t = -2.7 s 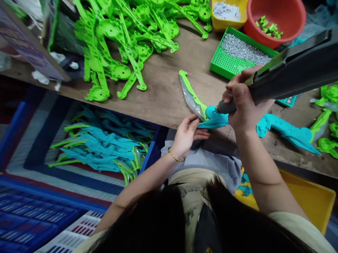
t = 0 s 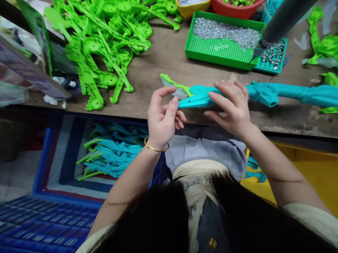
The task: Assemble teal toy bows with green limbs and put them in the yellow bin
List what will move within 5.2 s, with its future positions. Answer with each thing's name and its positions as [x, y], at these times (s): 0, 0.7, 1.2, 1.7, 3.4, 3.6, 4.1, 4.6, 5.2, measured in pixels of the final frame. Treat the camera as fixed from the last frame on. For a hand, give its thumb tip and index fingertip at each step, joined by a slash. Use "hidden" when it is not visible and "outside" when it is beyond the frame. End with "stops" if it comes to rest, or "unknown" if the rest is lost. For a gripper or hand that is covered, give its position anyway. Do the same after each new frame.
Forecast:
teal toy bow with green limbs: [259, 93] [274, 81] [266, 90] [240, 104] [252, 107] [247, 100] [253, 93] [245, 89] [252, 89]
left hand: [177, 97]/[172, 89] [191, 94]/[184, 85] [168, 93]/[187, 94] [206, 92]/[192, 109] [200, 123]/[197, 108] [206, 125]/[196, 84] [180, 115]/[170, 112] [180, 133]/[172, 137] [191, 131]/[185, 131]
right hand: [208, 115]/[210, 99] [207, 104]/[209, 71] [223, 107]/[223, 83] [226, 120]/[222, 104] [209, 123]/[203, 111] unknown

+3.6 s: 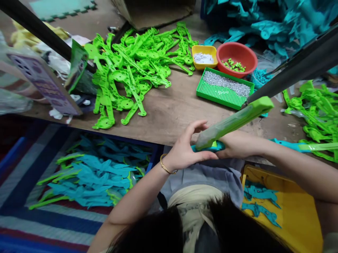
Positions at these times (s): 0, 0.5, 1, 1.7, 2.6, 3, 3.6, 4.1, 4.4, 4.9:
teal toy bow with green limbs: [254, 145] [257, 139] [251, 135] [255, 136] [256, 133] [246, 129] [247, 119] [238, 125] [236, 125] [252, 126]
dark grey electric screwdriver: [296, 70] [296, 70] [296, 70] [296, 70] [296, 70] [289, 74] [282, 79] [276, 83] [273, 81] [263, 99]
left hand: [219, 159]/[212, 125] [201, 150]/[194, 148] [197, 165]/[192, 169] [209, 166]/[207, 167] [202, 149]/[201, 149] [195, 140]/[191, 136] [191, 123]/[187, 116] [199, 126]/[196, 124] [208, 127]/[198, 122] [209, 123]/[202, 121]

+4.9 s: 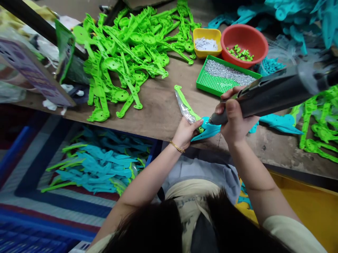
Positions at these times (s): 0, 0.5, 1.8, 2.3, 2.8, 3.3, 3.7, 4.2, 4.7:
teal toy bow with green limbs: [254, 125] [252, 122] [239, 124] [244, 124] [227, 118] [232, 120] [228, 121] [226, 120] [206, 124]
dark grey electric screwdriver: [269, 95] [254, 96] [234, 116] [229, 111] [321, 80] stops
left hand: [207, 120]/[201, 117] [207, 121]/[201, 114] [193, 129]/[191, 124] [197, 133]/[192, 124] [177, 134]/[177, 133] [176, 128]/[177, 128] [176, 131]/[176, 128] [175, 131]/[175, 133] [177, 130]/[179, 129]
right hand: [228, 100]/[225, 87] [213, 104]/[214, 100] [198, 123]/[202, 110] [196, 116]/[199, 110] [226, 116]/[231, 108] [192, 132]/[192, 108] [180, 133]/[174, 123] [178, 131]/[175, 123] [184, 127]/[179, 119]

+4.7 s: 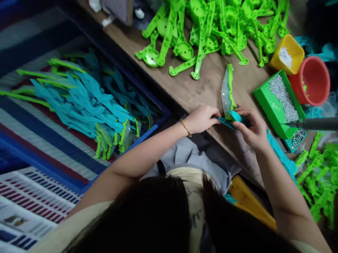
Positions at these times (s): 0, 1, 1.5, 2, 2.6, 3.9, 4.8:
teal toy bow with green limbs: [261, 135] [242, 123] [240, 122] [242, 123] [250, 126] [253, 136] [249, 137]
left hand: [219, 122]/[220, 122] [228, 127]/[237, 121] [228, 124]/[240, 122] [231, 126]/[240, 121] [239, 130]/[253, 117] [250, 121]/[256, 106] [239, 131]/[236, 138]

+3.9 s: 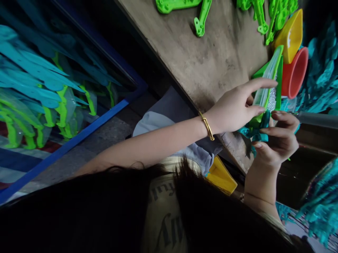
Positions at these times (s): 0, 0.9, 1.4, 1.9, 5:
teal toy bow with green limbs: [262, 128] [258, 128] [253, 132] [252, 124] [257, 136]
left hand: [263, 111]/[276, 93] [255, 122]/[244, 128] [248, 160]/[248, 133] [231, 123]/[224, 122] [224, 121]/[228, 128]
right hand: [254, 144]/[259, 132] [241, 144]/[248, 139] [226, 145]/[234, 141] [229, 127]/[235, 113] unknown

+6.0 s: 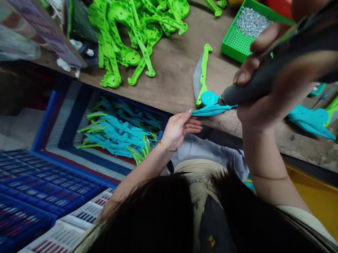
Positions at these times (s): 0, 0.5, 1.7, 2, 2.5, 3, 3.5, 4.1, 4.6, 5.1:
teal toy bow with green limbs: [254, 107] [250, 104] [247, 97] [250, 99] [239, 96] [221, 96] [218, 101] [218, 102] [221, 94] [231, 100]
dark grey electric screwdriver: [283, 63] [262, 58] [259, 32] [266, 40] stops
left hand: [193, 108]/[197, 118] [192, 107]/[196, 119] [196, 89]/[190, 79] [202, 90]/[197, 77] [206, 88]/[203, 75] [209, 92]/[206, 71] [208, 96]/[205, 75] [211, 97]/[208, 73] [216, 89]/[214, 59] [209, 101]/[203, 77]
right hand: [304, 26]/[270, 40] [242, 42]/[255, 17] [214, 74]/[217, 68] [199, 106]/[210, 94] [205, 102]/[211, 89] [214, 107]/[216, 84] [216, 113]/[217, 91] [217, 115]/[223, 98] [221, 111]/[228, 91] [212, 107]/[216, 104]

